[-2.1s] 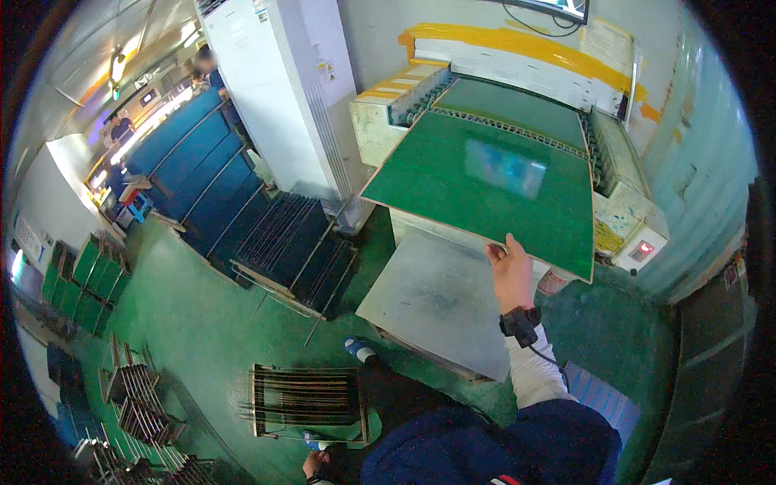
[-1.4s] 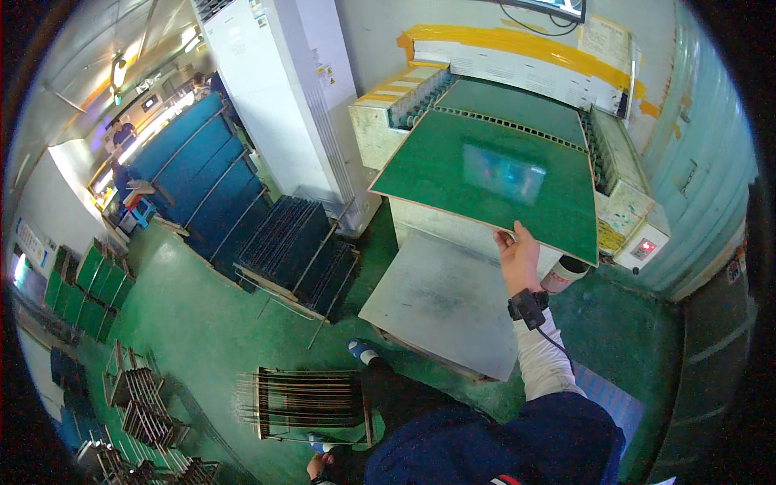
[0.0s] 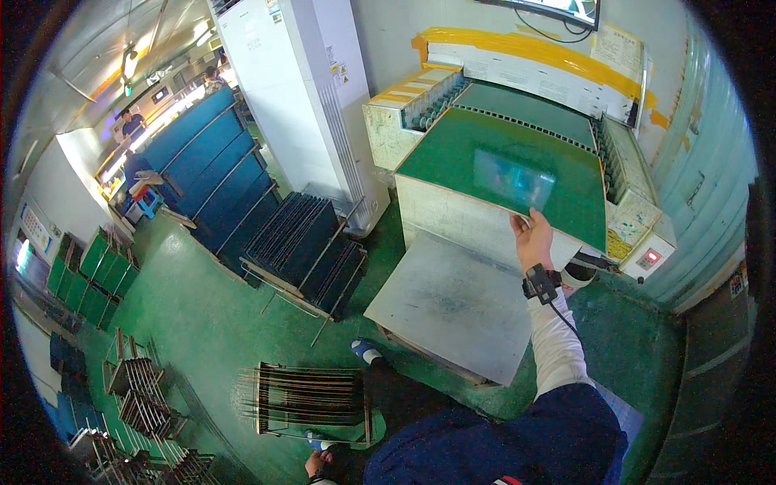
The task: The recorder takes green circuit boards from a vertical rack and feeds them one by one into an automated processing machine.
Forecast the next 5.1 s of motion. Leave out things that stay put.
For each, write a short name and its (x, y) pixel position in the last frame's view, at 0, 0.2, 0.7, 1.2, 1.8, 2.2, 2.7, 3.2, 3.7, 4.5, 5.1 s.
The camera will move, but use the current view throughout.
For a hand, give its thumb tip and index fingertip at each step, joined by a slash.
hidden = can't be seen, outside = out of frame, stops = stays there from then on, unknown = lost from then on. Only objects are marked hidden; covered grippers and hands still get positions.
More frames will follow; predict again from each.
green circuit board: (512, 169) (513, 168) (513, 163) (515, 157) (517, 153) (523, 151) (518, 147) (513, 130) stops
left hand: (330, 453)/(322, 455) (330, 452)/(322, 454) (330, 453)/(323, 455) (329, 453)/(322, 455) (327, 452)/(323, 457) (328, 452)/(326, 456) (317, 452)/(322, 452) (323, 449)/(320, 452) (309, 431)/(318, 434) (301, 421)/(313, 427) (301, 423)/(313, 429)
right hand: (534, 210)/(530, 210) (535, 209)/(531, 208) (536, 202)/(532, 202) (537, 195)/(533, 195) (537, 190)/(533, 192) (544, 188)/(540, 190) (538, 182)/(534, 184) (523, 183)/(518, 185) (435, 299)/(432, 300) (387, 372)/(392, 374) (388, 373)/(393, 375)

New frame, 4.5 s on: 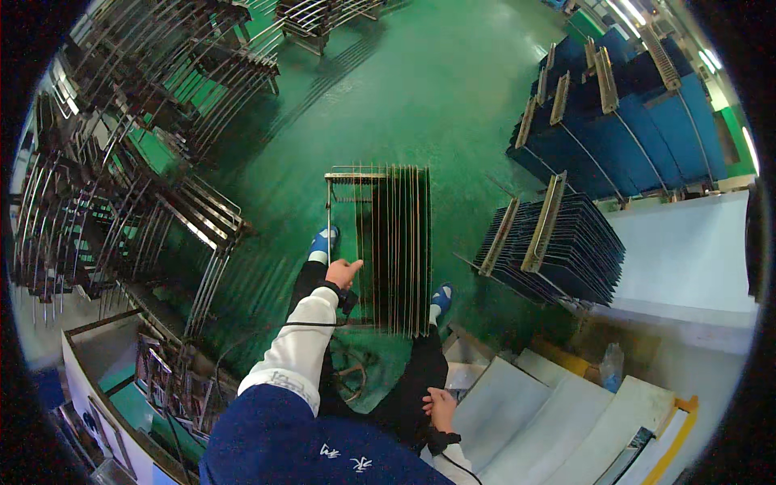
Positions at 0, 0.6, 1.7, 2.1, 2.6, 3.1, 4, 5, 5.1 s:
green circuit board: (361, 252) (356, 247) (348, 250) (325, 250) (435, 290) (551, 429) outside (568, 484) outside
left hand: (360, 262)/(351, 272) (357, 258)/(348, 267) (338, 258)/(331, 263) (282, 246)/(277, 251) (311, 324)/(315, 329) (474, 461)/(472, 459) (332, 304)/(325, 302) (336, 309)/(333, 303) (335, 312)/(331, 305)
right hand: (434, 391)/(430, 392) (432, 389)/(428, 391) (430, 386)/(425, 387) (430, 381)/(425, 381) (401, 373)/(399, 368) (474, 462)/(473, 446) outside outside outside

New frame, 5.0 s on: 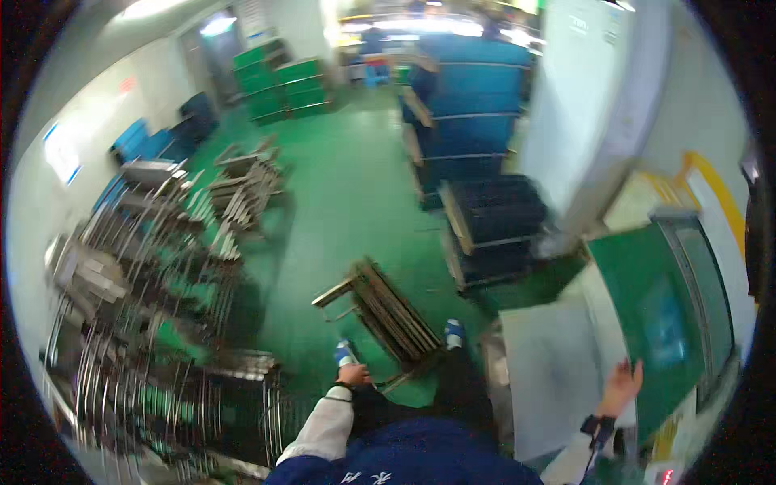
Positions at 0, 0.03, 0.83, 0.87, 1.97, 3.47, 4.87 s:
green circuit board: (650, 319) (650, 322) (664, 323) (664, 325) (678, 325) (686, 326) (692, 321)
left hand: (372, 369)/(369, 370) (374, 373)/(370, 372) (354, 368)/(350, 369) (354, 368)/(350, 370) (355, 369)/(354, 372) (359, 370)/(354, 368) (353, 360)/(357, 364)
right hand: (636, 372)/(637, 361) (635, 371)/(636, 360) (649, 365)/(647, 364) (652, 366)/(650, 365) (668, 360)/(665, 360) (679, 360)/(677, 358) (683, 352)/(680, 351)

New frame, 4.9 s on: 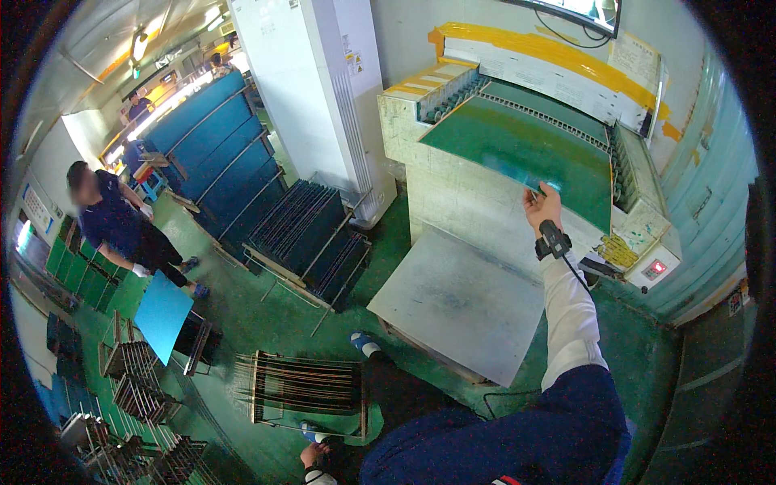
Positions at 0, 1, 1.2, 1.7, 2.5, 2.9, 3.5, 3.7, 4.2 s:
green circuit board: (527, 150) (526, 142) (532, 145) (536, 117) stops
green circuit board: hidden hidden hidden hidden hidden (292, 409) (298, 413) (297, 414) (276, 416)
left hand: (313, 442)/(319, 442) (324, 448)/(321, 451) (323, 447)/(321, 450) (325, 445)/(319, 448) (316, 436)/(322, 439) (302, 415)/(310, 422) (307, 413)/(311, 417) (306, 415)/(310, 417) (290, 423)/(296, 429)
right hand: (542, 183)/(539, 185) (526, 175)/(521, 175) (531, 175)/(525, 176) (508, 191)/(499, 193) (386, 363)/(386, 368) stops

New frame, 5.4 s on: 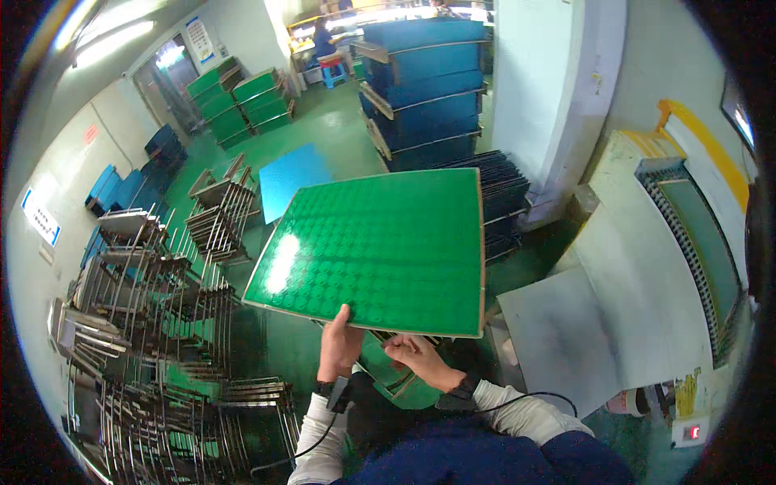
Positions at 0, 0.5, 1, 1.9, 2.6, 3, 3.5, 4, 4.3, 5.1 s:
green circuit board: (378, 249) (494, 257) (581, 258) (677, 281) (683, 271) (681, 269) (684, 267) (685, 266) stops
left hand: (344, 308)/(355, 299) (451, 311)/(455, 327) (466, 309)/(482, 315) (356, 366)/(361, 368) (359, 368)/(362, 370) (357, 367)/(360, 370) (365, 376)/(364, 377) stops
right hand: (394, 349)/(391, 345) (465, 333)/(453, 337) (544, 332)/(534, 326) (661, 323)/(658, 326) (673, 305)/(670, 308) (671, 306)/(667, 306) (676, 308)/(672, 309) (680, 303)/(675, 306) stops

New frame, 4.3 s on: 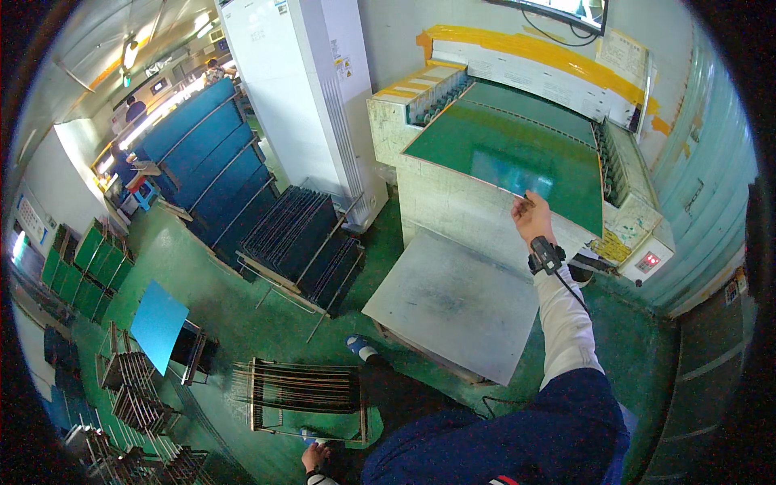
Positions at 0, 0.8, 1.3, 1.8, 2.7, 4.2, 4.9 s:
green circuit board: (514, 156) (522, 154) (516, 150) (519, 147) (511, 134) stops
left hand: (318, 445)/(321, 444) (319, 443)/(321, 444) (312, 444)/(318, 445) (314, 444)/(318, 443) (320, 438)/(324, 439) (299, 410)/(297, 410) (299, 424)/(299, 427)
right hand: (530, 193)/(528, 199) (535, 190)/(534, 195) (528, 186)/(528, 190) (529, 183)/(526, 187) (427, 287)/(424, 289) (381, 366)/(384, 371) (379, 372)/(381, 378)

